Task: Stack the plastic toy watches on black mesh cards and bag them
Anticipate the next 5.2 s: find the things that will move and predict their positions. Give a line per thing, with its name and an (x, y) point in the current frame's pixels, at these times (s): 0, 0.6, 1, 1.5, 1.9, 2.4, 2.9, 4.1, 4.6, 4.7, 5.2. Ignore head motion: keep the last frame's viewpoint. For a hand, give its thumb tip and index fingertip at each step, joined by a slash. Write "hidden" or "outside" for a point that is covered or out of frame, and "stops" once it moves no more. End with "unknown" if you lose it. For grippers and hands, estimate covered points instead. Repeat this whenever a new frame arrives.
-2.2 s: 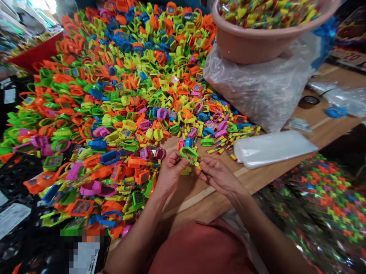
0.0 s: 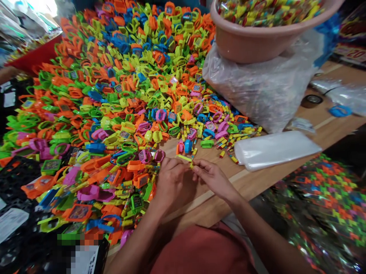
orange toy watch: (180, 148) (180, 148) (177, 151) (185, 153) (185, 152) (184, 151) (187, 154) (137, 166) stops
blue toy watch: (188, 146) (188, 146) (188, 146) hidden hidden hidden hidden (190, 150) (196, 154) stops
left hand: (183, 166)/(190, 168) (184, 157)/(186, 153) (183, 156)/(182, 157) (188, 156)/(184, 157) (188, 156)/(185, 157) (187, 157)/(184, 158) (191, 159)/(188, 160) (195, 153)/(190, 156) (198, 159)/(194, 160) stops
right hand: (193, 166)/(189, 168) (196, 159)/(188, 158) (194, 162)/(192, 161) (190, 167)/(191, 162) (195, 165)/(190, 161) (196, 165)/(190, 160) (199, 164)/(194, 164) (202, 165)/(201, 163) (201, 166)/(197, 166) (203, 166)/(199, 166) (204, 168)/(199, 166)

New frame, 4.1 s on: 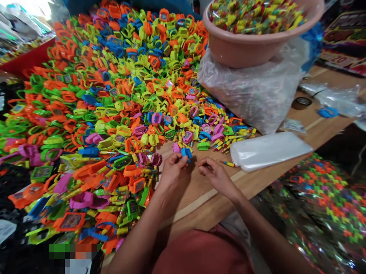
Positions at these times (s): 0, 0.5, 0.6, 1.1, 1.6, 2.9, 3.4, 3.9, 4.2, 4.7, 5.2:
blue toy watch: (186, 154) (192, 158) (192, 158) (193, 159) (195, 160) (133, 159) stops
pink toy watch: (176, 148) (176, 148) (176, 148) (176, 148) (176, 148) (177, 147) (193, 155) (193, 155) (195, 157) (107, 163) (107, 163)
left hand: (191, 156)/(187, 159) (194, 162)/(191, 163) (194, 163)/(192, 163) (196, 163)/(192, 164) (197, 163)/(194, 165) (181, 147)/(180, 151) (195, 157)/(189, 158) (194, 158)/(190, 158) (199, 160)/(196, 161) (96, 147)/(83, 145) (159, 134)/(160, 129)
right hand: (199, 168)/(197, 166) (198, 169)/(194, 169) (200, 169)/(195, 169) (200, 171)/(196, 169) (200, 172)/(198, 170) (211, 169)/(212, 162) (200, 165)/(195, 164) (201, 167)/(197, 164) (200, 166)/(196, 164) (170, 164)/(160, 168) (171, 157)/(172, 152)

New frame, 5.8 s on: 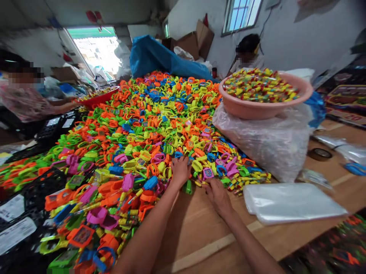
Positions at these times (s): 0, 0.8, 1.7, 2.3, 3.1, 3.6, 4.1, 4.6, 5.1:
blue toy watch: (178, 155) (205, 197) (196, 216) (178, 221) (188, 221) (170, 202) (179, 210) (187, 218) (197, 226)
small yellow-capped candy tube: hidden hidden hidden hidden (198, 231) (170, 219) hidden hidden hidden
left hand: (190, 164)/(191, 162) (205, 196)/(205, 205) (198, 224)/(199, 217) (185, 223)/(182, 218) (188, 222)/(184, 218) (166, 207)/(159, 202) (205, 201)/(207, 200) (206, 206)/(200, 209) (202, 208)/(194, 205)
right hand: (204, 184)/(204, 182) (212, 196)/(207, 185) unknown

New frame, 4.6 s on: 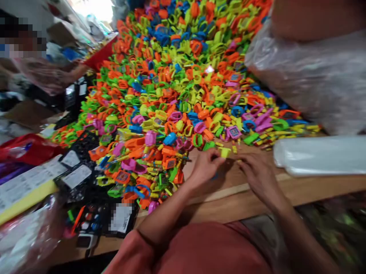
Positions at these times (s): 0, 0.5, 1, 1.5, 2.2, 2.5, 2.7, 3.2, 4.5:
blue toy watch: (210, 166) (220, 174) stops
green toy watch: (209, 146) (209, 146) (209, 146) (209, 146) (216, 145) (218, 148) (217, 147) (219, 149) (194, 192)
left hand: (226, 159)/(221, 161) (226, 159)/(215, 158) (230, 161)/(222, 161) (186, 145)/(184, 144) (222, 149)/(212, 149) (226, 153)/(217, 152) (226, 154)/(217, 150) (225, 155)/(219, 154) (208, 158)/(218, 154)
right hand: (239, 162)/(234, 159) (232, 165)/(225, 162) (230, 163)/(223, 166) (240, 155)/(227, 150) (225, 158)/(221, 156) (229, 159)/(223, 157) (230, 159)/(223, 155) (228, 160)/(224, 155) (242, 153)/(237, 145)

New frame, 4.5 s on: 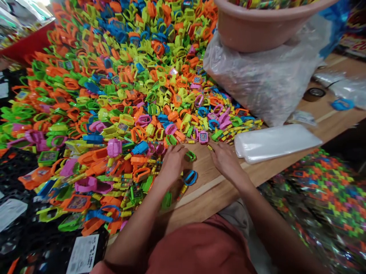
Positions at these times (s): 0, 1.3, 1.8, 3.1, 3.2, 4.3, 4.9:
green toy watch: (190, 155) (187, 166) (175, 168) hidden hidden hidden hidden
green toy watch: (171, 141) (171, 141) (171, 141) (182, 147) (182, 148) hidden hidden
left hand: (182, 160)/(191, 155) (192, 158)/(185, 167) (175, 162)/(168, 172) (180, 152)/(184, 152) (180, 153)/(185, 153) (169, 160)/(170, 160) (203, 148)/(206, 142)
right hand: (212, 150)/(207, 144) (198, 168)/(191, 166) (190, 161)/(183, 157) (190, 156)/(186, 150) (189, 157)/(186, 151) (203, 150)/(201, 143) (219, 141)/(212, 139)

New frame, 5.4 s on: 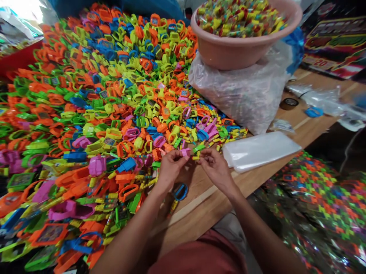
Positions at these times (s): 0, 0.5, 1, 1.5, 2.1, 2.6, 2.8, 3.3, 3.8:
pink toy watch: (186, 153) (181, 160) (180, 162) (181, 163) (177, 167) (148, 185) hidden hidden hidden
orange toy watch: hidden hidden hidden hidden hidden (166, 149) (166, 149) (173, 151) (176, 157)
left hand: (189, 156)/(187, 158) (183, 167)/(187, 165) (183, 168)/(189, 166) (182, 172)/(189, 171) (179, 175)/(186, 173) (150, 164)/(152, 168) (161, 159)/(164, 164) (177, 156)/(174, 158) (176, 164)/(172, 161)
right hand: (200, 160)/(198, 156) (192, 167)/(185, 162) (188, 171)/(184, 162) (187, 173)/(185, 168) (185, 175)/(182, 172) (204, 154)/(204, 154) (203, 154)/(204, 150) (191, 160)/(188, 157) (188, 168)/(183, 162)

